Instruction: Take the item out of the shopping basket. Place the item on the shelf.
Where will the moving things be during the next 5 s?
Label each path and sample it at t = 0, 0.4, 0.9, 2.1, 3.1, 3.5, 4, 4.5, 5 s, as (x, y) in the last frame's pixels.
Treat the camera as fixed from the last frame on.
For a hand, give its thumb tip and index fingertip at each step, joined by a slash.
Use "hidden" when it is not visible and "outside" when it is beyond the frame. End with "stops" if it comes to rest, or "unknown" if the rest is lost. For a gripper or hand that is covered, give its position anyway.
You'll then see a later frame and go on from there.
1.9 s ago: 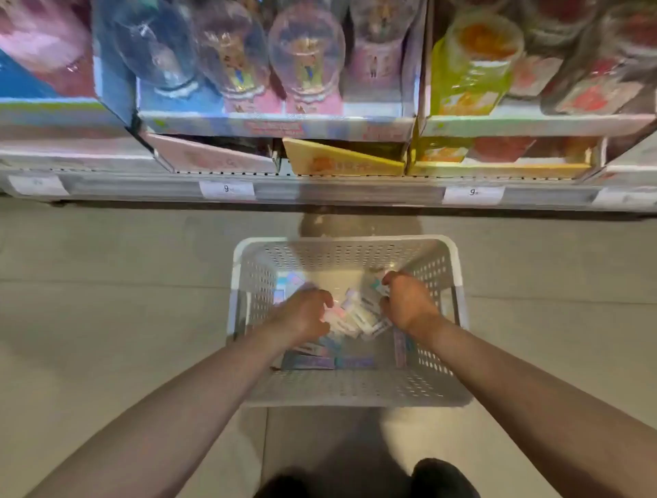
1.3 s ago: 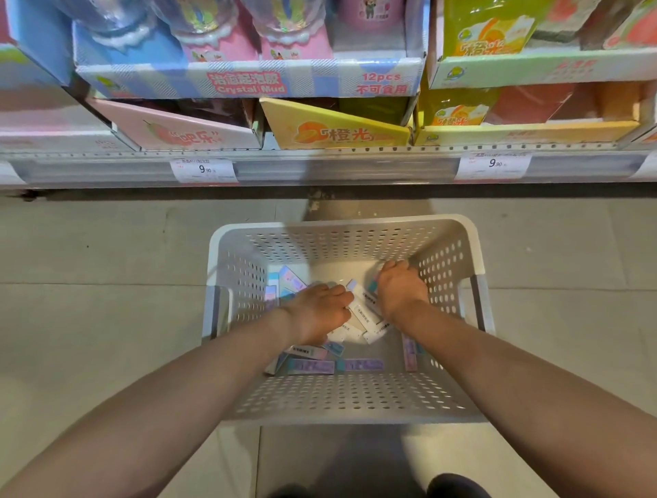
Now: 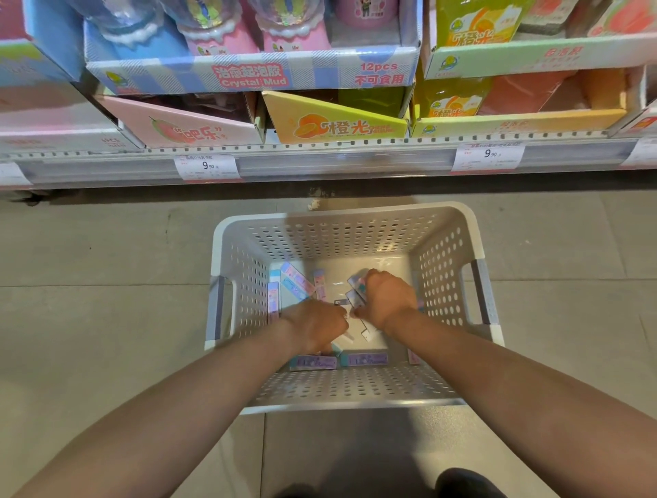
left hand: (328, 335)/(333, 323) (322, 302)/(333, 287) (333, 294)/(319, 293) unknown
right hand: (352, 304)/(363, 279) (356, 301)/(352, 283) (361, 300)/(358, 294) unknown

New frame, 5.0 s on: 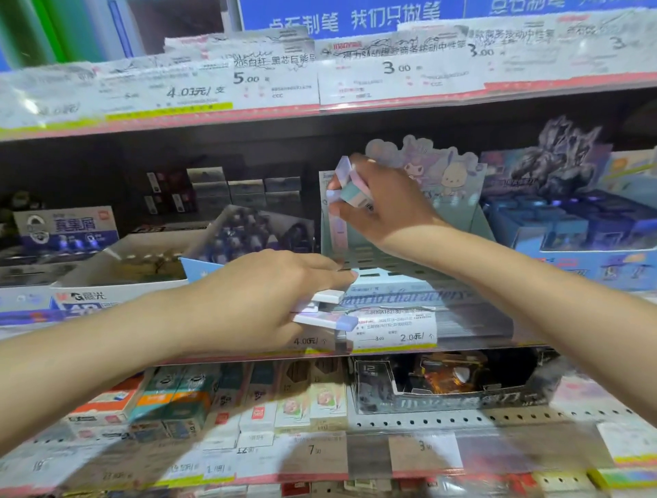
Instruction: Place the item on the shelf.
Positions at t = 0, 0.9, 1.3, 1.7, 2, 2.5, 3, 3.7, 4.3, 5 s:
pink lead refill case with purple cap: (337, 224) (341, 228) (339, 230) (369, 204) (347, 203) (353, 199) (342, 222) (340, 237) hidden hidden
purple lead refill case with teal cap: (356, 196) (364, 209) (370, 212) (398, 194) (391, 192) (396, 171) (372, 198) (372, 212) (371, 227) (367, 226)
blue lead refill case with pink cap: hidden hidden hidden hidden hidden (405, 161) (378, 190) (375, 203) hidden hidden
pink lead refill case with purple cap: (325, 320) (325, 319) (327, 314) (313, 222) (314, 211) (316, 231) (329, 320) (323, 315) (329, 215) (323, 221)
blue lead refill case with pink cap: hidden hidden hidden (293, 221) (295, 211) (298, 228) (324, 297) (320, 290) (311, 217) (302, 225)
left hand: (319, 315)/(361, 267) (312, 314)/(353, 271) (314, 309)/(354, 269) (331, 242)/(328, 253) (352, 237)/(352, 242) (335, 252)/(317, 266) (299, 320)/(344, 290) (310, 315)/(351, 257) (365, 230)/(351, 260) (353, 245)/(349, 261)
right hand: (328, 197)/(335, 178) (333, 213)/(343, 209) (346, 233)/(348, 222) (358, 214)/(356, 231) (343, 229)/(330, 246) (349, 191)/(350, 157) (335, 218)/(334, 192) (357, 217)/(344, 220) (355, 188)/(325, 208) (363, 176)/(340, 194)

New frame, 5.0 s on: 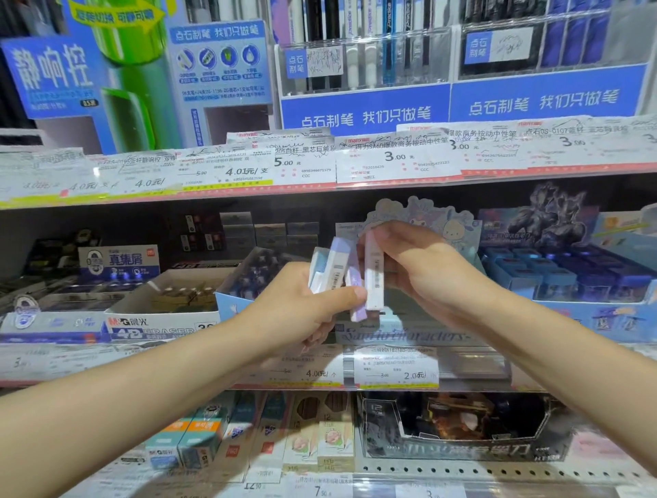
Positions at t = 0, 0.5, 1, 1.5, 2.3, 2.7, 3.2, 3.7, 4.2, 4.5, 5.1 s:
purple lead refill case with teal cap: (374, 272) (352, 267) (354, 266) (351, 282) (351, 281) (351, 281) (351, 281) hidden hidden hidden hidden
blue lead refill case with pink cap: hidden (382, 246) (383, 251) (382, 260) (373, 261) (376, 260) (346, 265) (353, 278) (351, 287) (349, 278) (349, 278)
pink lead refill case with purple cap: (337, 267) (333, 258) (331, 350) (328, 357) (336, 318) (324, 347) (326, 350) (329, 348) (329, 345) (332, 310) (350, 271)
blue lead refill case with pink cap: (318, 269) (316, 258) (329, 330) (327, 336) (329, 299) (328, 324) (324, 328) (327, 327) (326, 325) (318, 293) (298, 281)
blue lead refill case with pink cap: hidden hidden hidden hidden hidden hidden hidden hidden hidden (312, 311) (308, 296)
left hand: (361, 288)/(358, 302) (358, 283)/(368, 304) (311, 343)/(361, 312) (323, 345)/(358, 303) (325, 324)/(349, 319) (326, 345)/(337, 334) (326, 350)/(338, 338) (331, 347)/(353, 322) (333, 344)/(351, 327) (333, 320)/(339, 326) (353, 277)/(361, 305)
right hand: (371, 230)/(352, 244) (344, 264)/(339, 256) (346, 256)/(351, 235) (345, 262)/(348, 269) (371, 245)/(363, 233) (371, 238)/(364, 226) (352, 249)/(345, 225) (352, 262)/(339, 250) (372, 272)/(333, 271) (371, 269)/(336, 245) (361, 257)/(358, 250)

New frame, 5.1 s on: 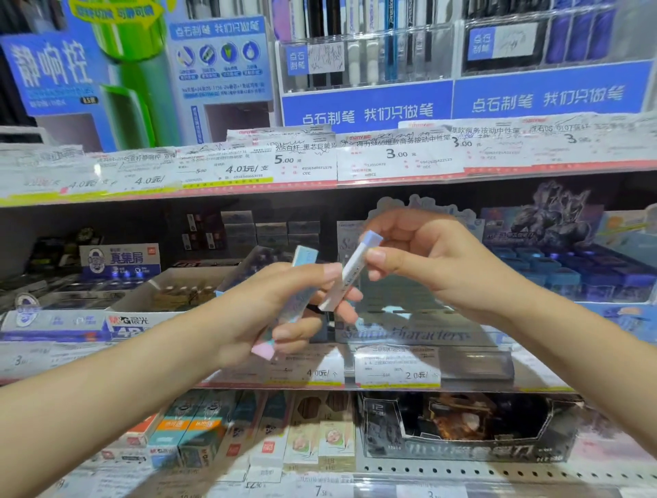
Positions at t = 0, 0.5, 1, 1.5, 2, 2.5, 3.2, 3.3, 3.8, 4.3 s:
pink lead refill case with purple cap: (351, 270) (350, 271) (365, 278) (351, 288) stops
blue lead refill case with pink cap: (299, 279) (297, 263) (323, 349) (323, 337) (320, 316) (338, 290) (369, 285) (377, 290) (379, 258) (372, 268)
blue lead refill case with pink cap: (308, 295) (305, 282) (306, 301) (307, 318) (307, 333) (342, 308) (322, 268) (325, 269) (321, 295) hidden
blue lead refill case with pink cap: (267, 344) hidden hidden hidden hidden (290, 367) hidden hidden hidden hidden
left hand: (354, 276)/(362, 304) (363, 294)/(338, 304) (285, 370)/(346, 330) (309, 346)/(358, 309) (314, 334)/(339, 327) (367, 343)/(376, 341) (369, 278)/(359, 301) (380, 276)/(365, 299) (320, 289)/(374, 246) (319, 283)/(376, 246)
right hand: (363, 256)/(359, 248) (348, 268)/(336, 233) (368, 267)/(363, 243) (350, 275)/(337, 263) (372, 267)/(336, 270) (338, 280)/(329, 278) (376, 289)/(369, 268) (378, 292)/(359, 263) (376, 254)/(366, 234) (378, 256)/(360, 251)

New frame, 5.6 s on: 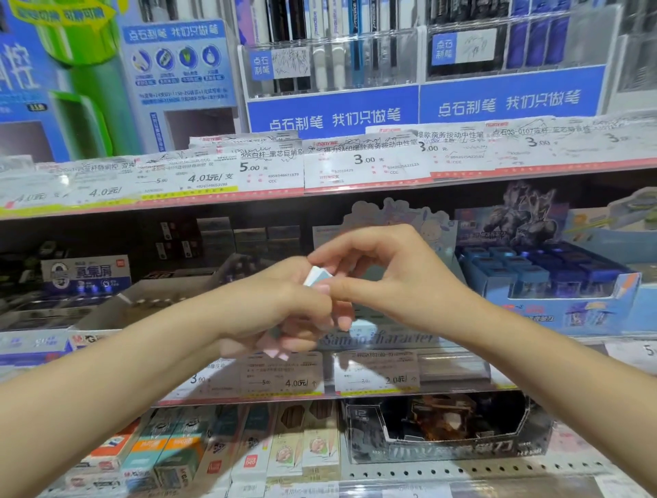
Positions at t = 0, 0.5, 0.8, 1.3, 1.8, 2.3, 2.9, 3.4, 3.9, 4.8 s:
blue lead refill case with pink cap: (316, 279) (338, 278) (341, 286) (362, 260) (350, 275) (352, 282) hidden hidden hidden hidden
blue lead refill case with pink cap: (277, 347) (286, 277) (296, 271) (316, 287) (314, 287) (313, 284) (305, 280) (333, 292) (356, 273) (352, 287)
left hand: (328, 334)/(337, 336) (330, 288)/(316, 307) (337, 282)/(325, 302) (339, 284)/(319, 313) (340, 278)/(337, 309) (341, 284)/(341, 329) (327, 267)/(334, 284) (355, 322)/(359, 269) (345, 341)/(343, 281) (331, 336)/(343, 287)
right hand: (312, 289)/(307, 270) (361, 270)/(365, 258) (343, 292)/(328, 271) (353, 256)/(351, 233) (346, 271)/(334, 251) (378, 261)/(338, 263) (333, 289)/(323, 305) (347, 270)/(344, 254) (355, 258)/(349, 244) (392, 279)/(340, 274)

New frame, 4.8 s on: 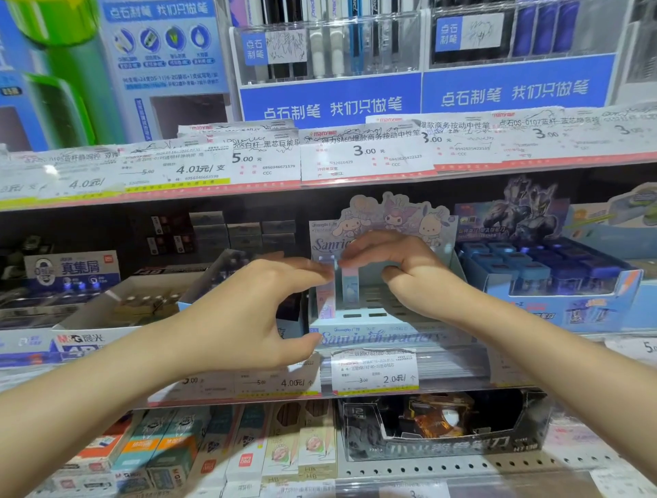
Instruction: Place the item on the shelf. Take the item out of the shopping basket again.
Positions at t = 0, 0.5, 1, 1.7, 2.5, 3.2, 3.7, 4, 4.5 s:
left hand: (329, 336)/(341, 284) (350, 288)/(346, 268) (429, 380)/(403, 387) outside outside outside outside outside outside
right hand: (391, 275)/(338, 270) (386, 267)/(351, 242) (485, 367)/(471, 363) outside outside outside outside outside outside

